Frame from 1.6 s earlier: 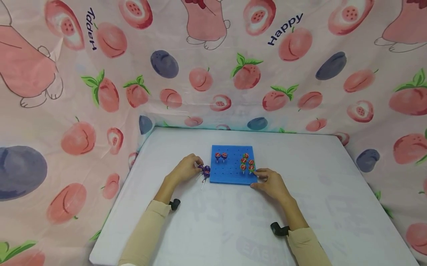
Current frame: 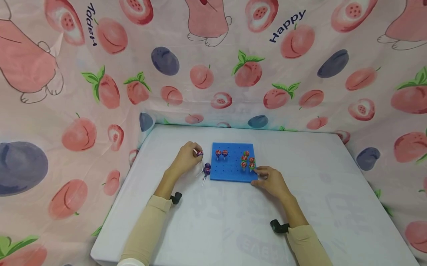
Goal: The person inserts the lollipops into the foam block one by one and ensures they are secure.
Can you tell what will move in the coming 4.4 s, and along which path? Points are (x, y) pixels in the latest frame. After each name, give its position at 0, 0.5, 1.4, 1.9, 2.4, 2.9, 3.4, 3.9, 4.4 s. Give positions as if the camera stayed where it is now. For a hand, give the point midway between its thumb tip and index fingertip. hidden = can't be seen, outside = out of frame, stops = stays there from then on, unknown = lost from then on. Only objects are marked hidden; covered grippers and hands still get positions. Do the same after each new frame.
purple-wrapped lollipop: (199, 154) (207, 154) (211, 155) (213, 156) (213, 157) (216, 160) stops
left hand: (203, 155) (210, 155) (216, 157) (218, 158) (218, 159) (219, 161) (219, 162) (220, 159) (211, 156)

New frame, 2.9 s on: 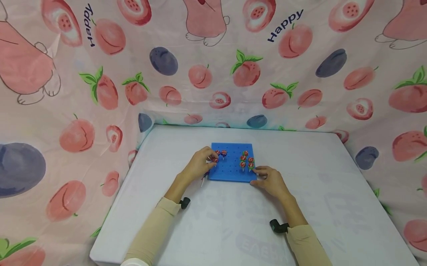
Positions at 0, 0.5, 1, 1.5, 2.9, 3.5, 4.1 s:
purple-wrapped lollipop: (206, 167) (206, 167) (206, 167) (206, 167) (206, 165) (204, 164) (200, 156)
left hand: (218, 161) (218, 162) (218, 159) (210, 156) (208, 166) (207, 166) (204, 158)

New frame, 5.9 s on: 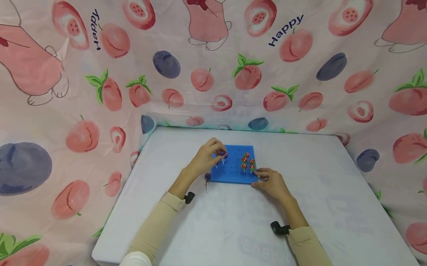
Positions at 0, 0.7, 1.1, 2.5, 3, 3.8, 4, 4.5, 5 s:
purple-wrapped lollipop: (221, 153) (222, 157) (222, 159) stops
purple-wrapped lollipop: (207, 177) (207, 177) (207, 177) (207, 177) (207, 177) (207, 177) (208, 175) (208, 174) (210, 161)
left hand: (226, 155) (227, 159) (228, 160) (227, 162) (228, 157) (208, 173) (210, 178) (211, 176) (214, 162)

